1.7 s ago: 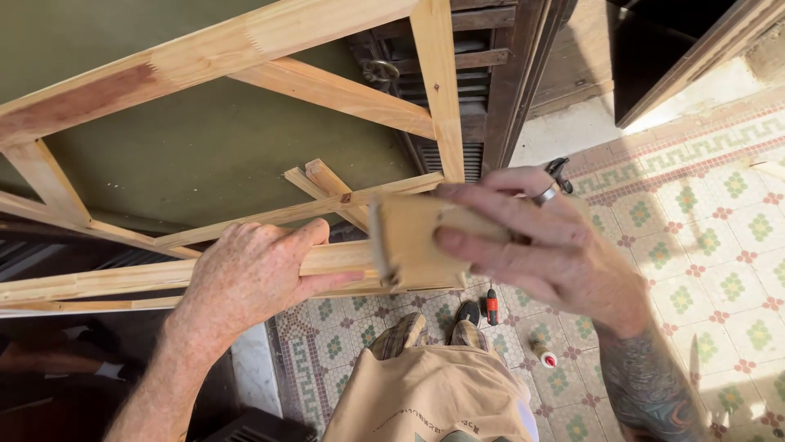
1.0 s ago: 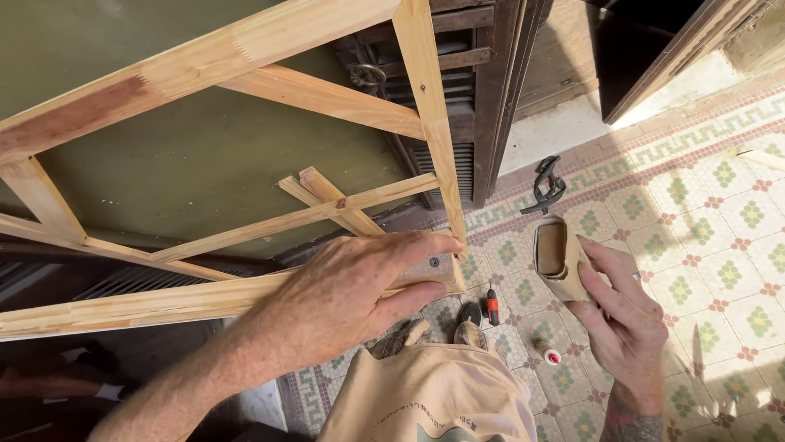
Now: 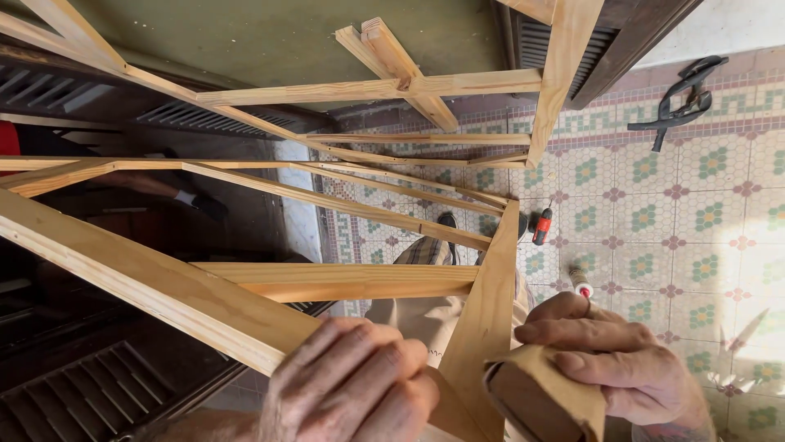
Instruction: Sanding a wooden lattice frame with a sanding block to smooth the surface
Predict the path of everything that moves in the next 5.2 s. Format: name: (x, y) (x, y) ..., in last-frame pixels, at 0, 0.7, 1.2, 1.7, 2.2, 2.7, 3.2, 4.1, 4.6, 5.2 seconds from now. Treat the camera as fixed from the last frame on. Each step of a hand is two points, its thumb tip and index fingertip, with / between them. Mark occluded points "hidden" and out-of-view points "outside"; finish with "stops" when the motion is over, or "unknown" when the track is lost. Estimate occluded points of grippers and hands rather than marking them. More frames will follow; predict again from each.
sandpaper-wrapped sanding block: (546, 393) (483, 379) (498, 330) (475, 376) (541, 291) (606, 318) (513, 319) (655, 399) (673, 335) (684, 281)
pale wooden lattice frame: (307, 227) (225, 258) (189, 284) (173, 283) (178, 258) (197, 234) (199, 235) (217, 256) (186, 276) (283, 256)
left hand: (410, 366)/(408, 393) (465, 393)/(376, 342) (513, 412)/(375, 321) (497, 401)/(374, 314) (474, 333)/(389, 293) (482, 287)/(413, 193) (475, 280)/(417, 197) (470, 292)/(412, 183) (493, 379)/(404, 280) outside/(481, 412)
right hand: (586, 382)/(550, 356) (583, 409)/(501, 333) (586, 377)/(516, 306) (563, 398)/(513, 338) (554, 365)/(572, 336) (546, 329)/(584, 361) (507, 317)/(501, 376) (649, 387)/(728, 417) (699, 363)/(747, 329) (704, 308)/(736, 254)

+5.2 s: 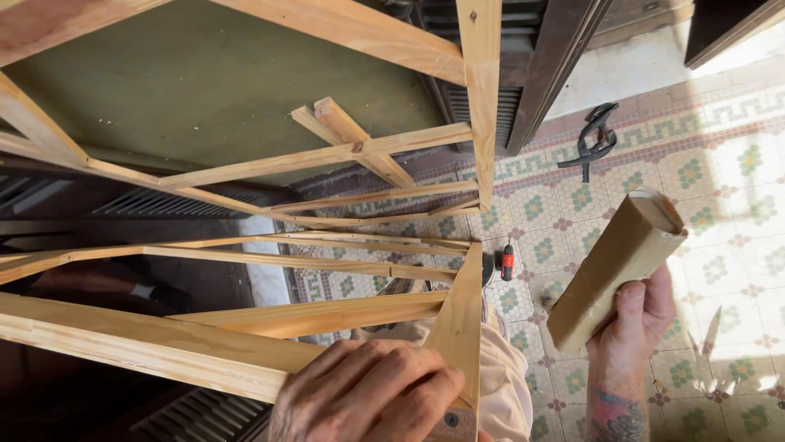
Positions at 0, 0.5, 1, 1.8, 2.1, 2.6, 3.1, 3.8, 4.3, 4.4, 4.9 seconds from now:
sandpaper-wrapped sanding block: (616, 270) (612, 241) (547, 341) (484, 435) outside (469, 361) (436, 431) (562, 362) (460, 427) outside (552, 363)
pale wooden lattice frame: (276, 270) (279, 258) (281, 236) (255, 291) (235, 308) (225, 303) (195, 327) (144, 391) (156, 345) (156, 350) (165, 388)
left hand: (467, 417)/(461, 378) (410, 406)/(427, 426) (384, 357)/(386, 354) (425, 392)/(371, 387) (410, 363)/(375, 389) (503, 441)/(372, 389) (352, 333)/(365, 358) outside/(343, 381) (321, 359)/(315, 323) (349, 375)/(342, 304) (392, 404)/(310, 354)
right hand: (635, 287)/(647, 241) (644, 248)/(650, 219) (588, 353)/(556, 306) (542, 389)/(484, 386) (542, 388)/(486, 391) (546, 357)/(484, 338) (498, 403)/(468, 381) (581, 393)/(566, 369) (436, 434)/outside outside (526, 437)/(519, 381)

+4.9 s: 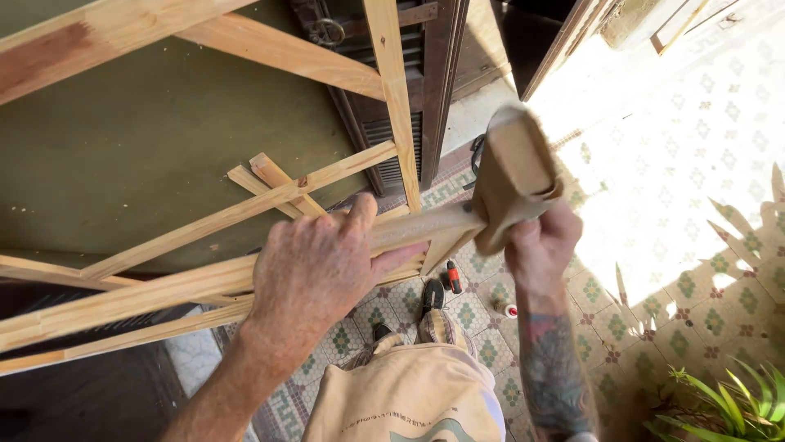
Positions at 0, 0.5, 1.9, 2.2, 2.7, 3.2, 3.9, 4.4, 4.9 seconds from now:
sandpaper-wrapped sanding block: (515, 174) (491, 201) (472, 121) (611, 147) (427, 141) (587, 205) (567, 182) (568, 185) (570, 195)
pale wooden lattice frame: (233, 295) (192, 318) (198, 262) (211, 260) (232, 239) (226, 226) (228, 186) (245, 173) (245, 183)
left hand: (425, 253)/(352, 234) (428, 228)/(358, 192) (393, 182)/(350, 151) (404, 179)/(340, 155) (399, 179)/(338, 144) (445, 167)/(413, 116) (436, 35)/(419, 25) outside/(389, 14) outside/(383, 2)
right hand: (519, 228)/(501, 210) (481, 219)/(494, 211) (466, 156)/(461, 157) (593, 160)/(607, 144) (419, 159)/(416, 150) (581, 209)/(594, 185) (566, 199)/(571, 173) (568, 200)/(571, 174) (569, 205)/(571, 179)

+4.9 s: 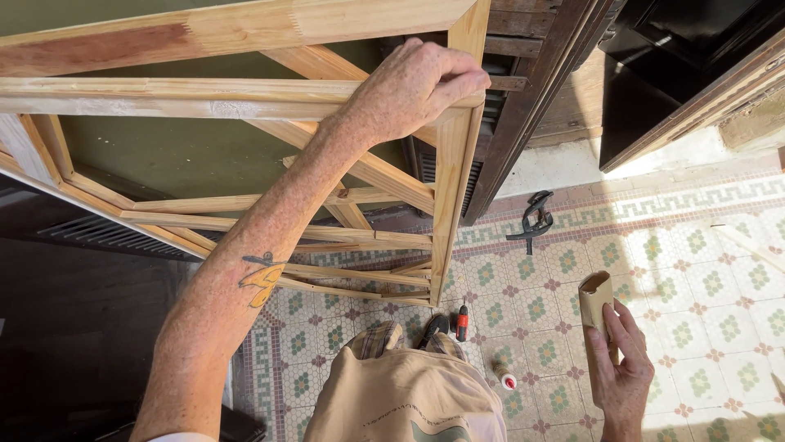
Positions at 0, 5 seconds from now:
pale wooden lattice frame: (264, 225) outside
left hand: (486, 84)/(455, 92) outside

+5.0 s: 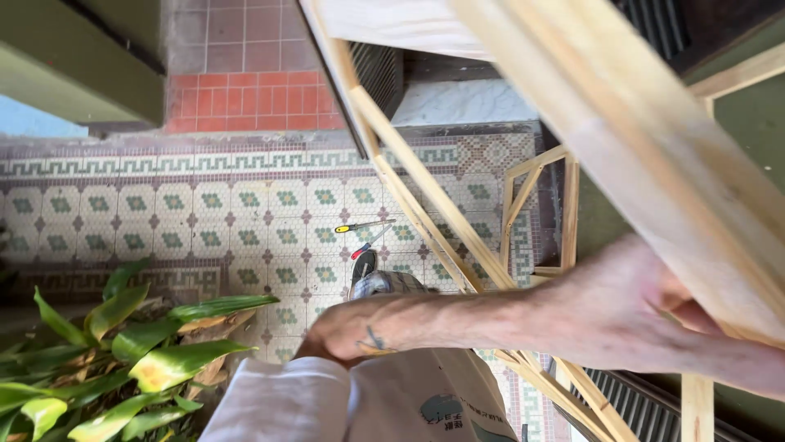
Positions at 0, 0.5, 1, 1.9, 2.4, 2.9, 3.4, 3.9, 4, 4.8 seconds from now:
sandpaper-wrapped sanding block: hidden hidden (597, 107) outside outside outside (487, 32) (551, 256) (565, 309) outside
pale wooden lattice frame: (472, 233) (290, 159) (146, 19) outside outside outside outside (356, 64) (387, 43) outside
left hand: (694, 304)/(757, 251) (326, 58)/(353, 21) outside outside outside outside outside (329, 67)/(332, 71) (399, 54)/(391, 52) outside

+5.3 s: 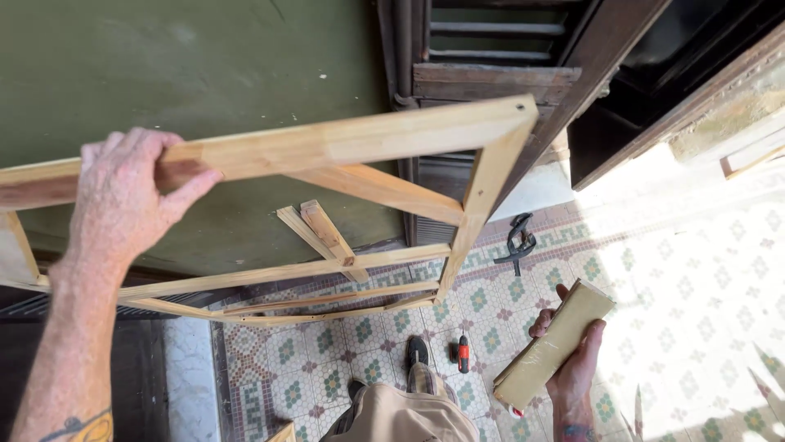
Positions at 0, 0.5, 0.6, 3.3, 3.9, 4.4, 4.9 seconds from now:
sandpaper-wrapped sanding block: (554, 346) (520, 321) (502, 324) hidden hidden outside outside
wooden lattice frame with reddish patch: (282, 258) (249, 292) (236, 303) outside outside outside outside
left hand: (219, 181)/(175, 152) (219, 230)/(167, 204) (213, 236)/(161, 208) outside unknown
right hand: (602, 321)/(558, 288) (539, 304)/(521, 282) (510, 313)/(501, 292) unknown

